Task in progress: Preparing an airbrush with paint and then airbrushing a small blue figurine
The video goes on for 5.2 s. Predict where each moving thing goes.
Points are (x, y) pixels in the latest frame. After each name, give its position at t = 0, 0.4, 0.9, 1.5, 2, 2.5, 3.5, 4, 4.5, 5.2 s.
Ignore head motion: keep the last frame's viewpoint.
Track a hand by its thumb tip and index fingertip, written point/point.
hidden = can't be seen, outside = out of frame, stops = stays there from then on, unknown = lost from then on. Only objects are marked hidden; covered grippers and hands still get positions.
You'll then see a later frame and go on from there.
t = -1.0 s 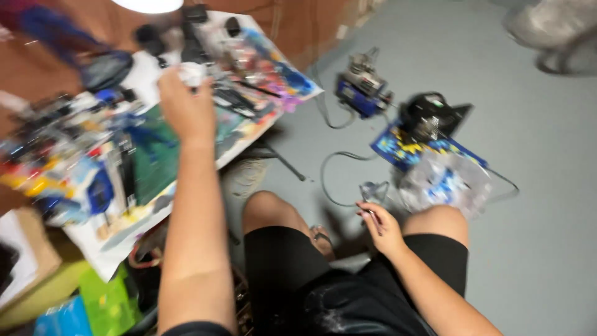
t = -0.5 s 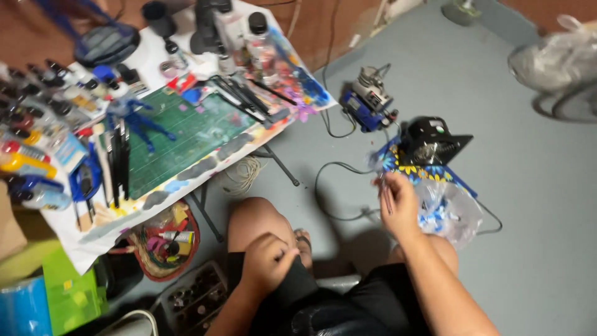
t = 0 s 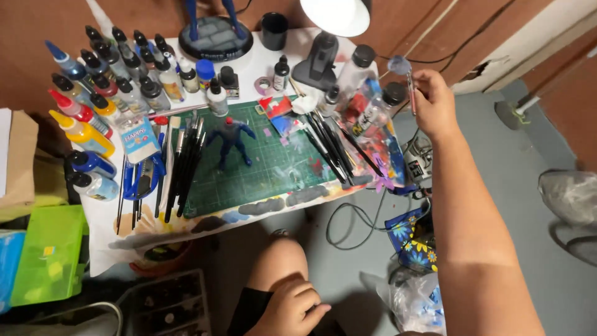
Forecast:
small blue figurine: (230, 138) (230, 138) (230, 138) (230, 138) (230, 138) (230, 138) (274, 140) (399, 234) (391, 235) (398, 242)
left hand: (330, 304)/(306, 309) (327, 301)/(305, 305) (322, 297)/(315, 302) (306, 292)/(314, 306) (266, 302)/(267, 290) (251, 301)/(256, 299) (275, 167)/(269, 153) (388, 248)/(388, 243) (378, 251)/(381, 243) (386, 257)/(388, 246)
right hand: (415, 93)/(416, 79) (376, 83)/(364, 69) (426, 95)/(420, 91) outside (422, 291)/(411, 283) (417, 260)/(416, 268) (385, 257)/(383, 255) (421, 262)/(402, 237) (401, 222)/(387, 230) (401, 227)/(391, 232)

